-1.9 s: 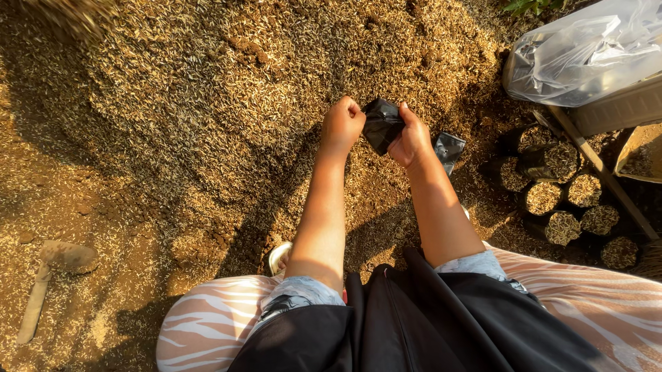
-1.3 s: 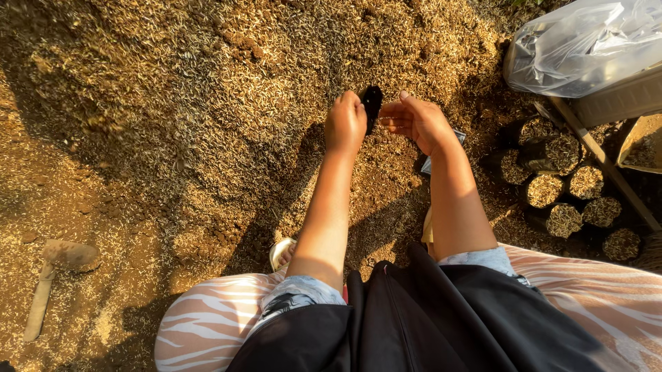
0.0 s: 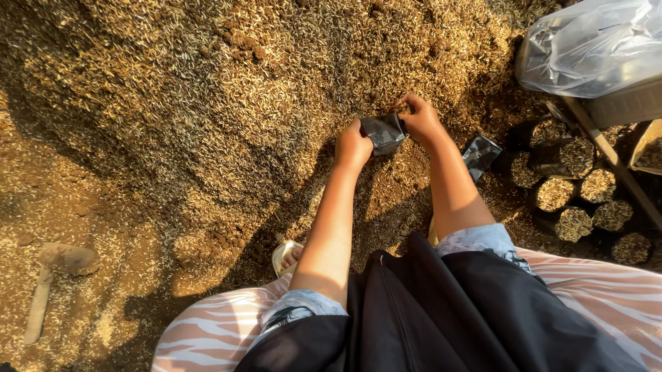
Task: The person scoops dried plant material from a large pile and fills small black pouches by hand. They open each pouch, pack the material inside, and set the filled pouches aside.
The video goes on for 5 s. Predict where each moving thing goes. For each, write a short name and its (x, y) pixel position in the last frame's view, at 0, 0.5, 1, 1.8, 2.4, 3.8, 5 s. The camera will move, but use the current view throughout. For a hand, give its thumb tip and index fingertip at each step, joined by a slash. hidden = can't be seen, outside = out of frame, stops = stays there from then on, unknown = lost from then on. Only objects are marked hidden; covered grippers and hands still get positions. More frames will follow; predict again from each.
small black plastic pouch: (383, 133) (401, 125) (391, 131) (388, 131) (384, 133) (395, 137) (398, 138)
left hand: (365, 138)/(367, 129) (377, 126)/(381, 115) (380, 125)/(381, 128) (374, 130)/(373, 130) (372, 132)/(376, 134) (380, 130)/(377, 134) (378, 135)/(378, 139)
right hand: (394, 117)/(397, 102) (416, 102)/(420, 85) (394, 133)/(394, 117) (398, 125)/(392, 118) (387, 132)/(390, 133) (410, 136)/(411, 131) (426, 112)/(426, 113)

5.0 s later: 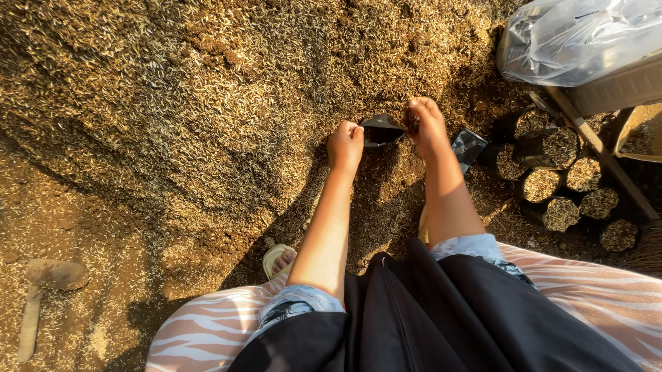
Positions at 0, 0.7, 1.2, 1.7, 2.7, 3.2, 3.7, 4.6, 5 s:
left hand: (361, 128)/(360, 132) (366, 119)/(368, 122) (366, 129)/(363, 130) (366, 126)/(364, 132) (363, 123)/(363, 128) (362, 124)/(361, 128) (362, 126)/(362, 130) (377, 136)/(364, 149) (375, 147)/(371, 152)
right hand: (407, 103)/(407, 104) (390, 108)/(386, 106) (396, 112)/(400, 111) (399, 105)/(417, 79) (383, 133)/(372, 121) (381, 130)/(372, 119) (429, 71)/(429, 75) (406, 111)/(408, 107) (389, 105)/(383, 110)

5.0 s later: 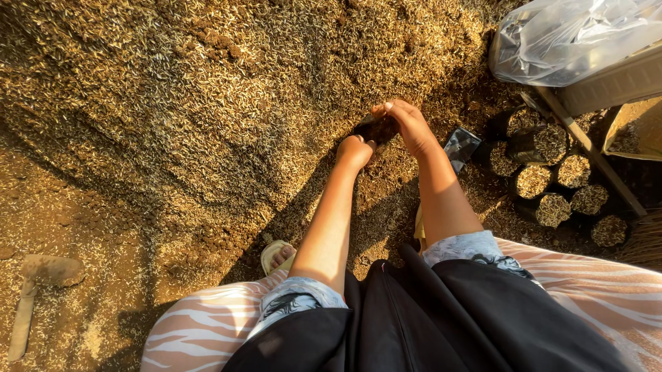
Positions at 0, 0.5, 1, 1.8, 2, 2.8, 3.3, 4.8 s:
left hand: (372, 146)/(367, 151) (369, 141)/(367, 148) (352, 131)/(354, 137) (366, 144)/(359, 131) (362, 136)/(358, 139) (363, 134)/(363, 141) (372, 146)/(373, 154) (363, 139)/(361, 146)
right hand: (385, 104)/(379, 109) (389, 117)/(391, 117) (367, 164)/(382, 145) (392, 110)/(386, 112) (390, 135)/(395, 126) (392, 161)/(376, 138) (395, 157)/(375, 146) (384, 125)/(390, 122)

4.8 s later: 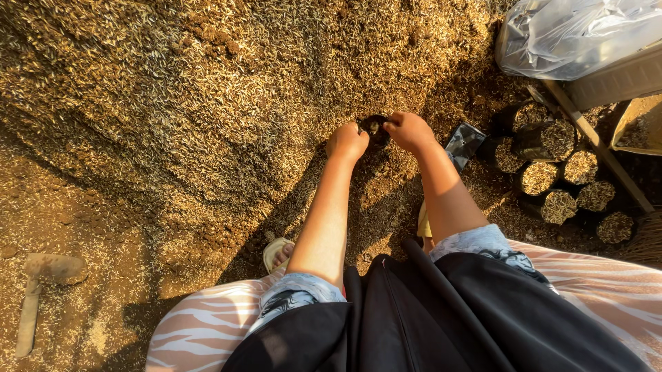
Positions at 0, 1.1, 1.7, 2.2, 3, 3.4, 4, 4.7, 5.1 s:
small black plastic pouch: (374, 130) (381, 139) (384, 132) (378, 130) (386, 137) (381, 144) (380, 141) (367, 139) (380, 135)
left hand: (364, 137)/(362, 144) (366, 136)/(362, 143) (366, 135)/(365, 143) (370, 142)/(364, 150) (368, 140)/(364, 134) (368, 131)/(370, 132) (370, 137)/(360, 138) (367, 145)/(366, 151) (370, 145)/(367, 153)
right hand: (385, 123)/(391, 120) (380, 136)/(377, 121) (387, 161)/(372, 132) (372, 100)/(394, 76) (390, 110)/(390, 103) (398, 149)/(384, 141) (396, 144)/(387, 134) (351, 111)/(345, 75) (370, 98)/(371, 84)

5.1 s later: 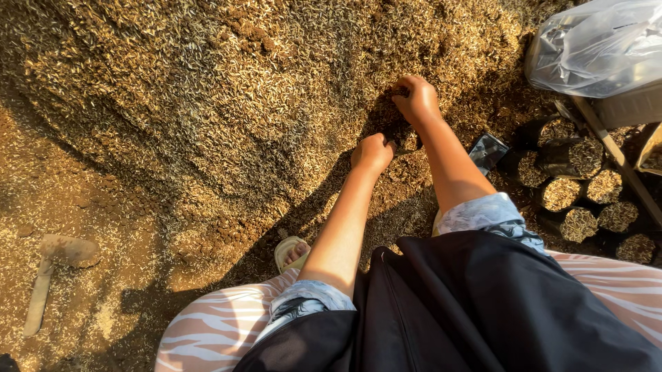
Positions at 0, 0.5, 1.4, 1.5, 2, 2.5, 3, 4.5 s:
left hand: (391, 149)/(388, 157) (390, 143)/(386, 145) (391, 142)/(384, 147) (394, 145)/(382, 150) (390, 145)/(385, 152) (388, 140)/(386, 146) (386, 138)/(386, 142) (387, 149)/(386, 156)
right hand: (394, 101)/(395, 87) (418, 140)/(409, 130) (421, 118)/(405, 109) (399, 111)/(402, 93) (401, 109)/(401, 100) (414, 136)/(404, 126) (396, 177)/(395, 141) (419, 51)/(433, 25)

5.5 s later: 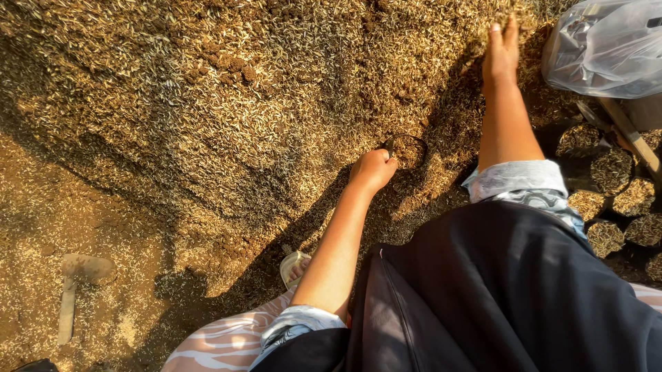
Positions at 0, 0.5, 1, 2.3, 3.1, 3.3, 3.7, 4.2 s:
right hand: (496, 27)/(518, 19) (414, 57)/(440, 30) (473, 67)/(492, 57) (436, 81)/(440, 65) (522, 18)/outside (458, 65)/(461, 56) (436, 99)/(444, 85) (413, 117)/(409, 106)

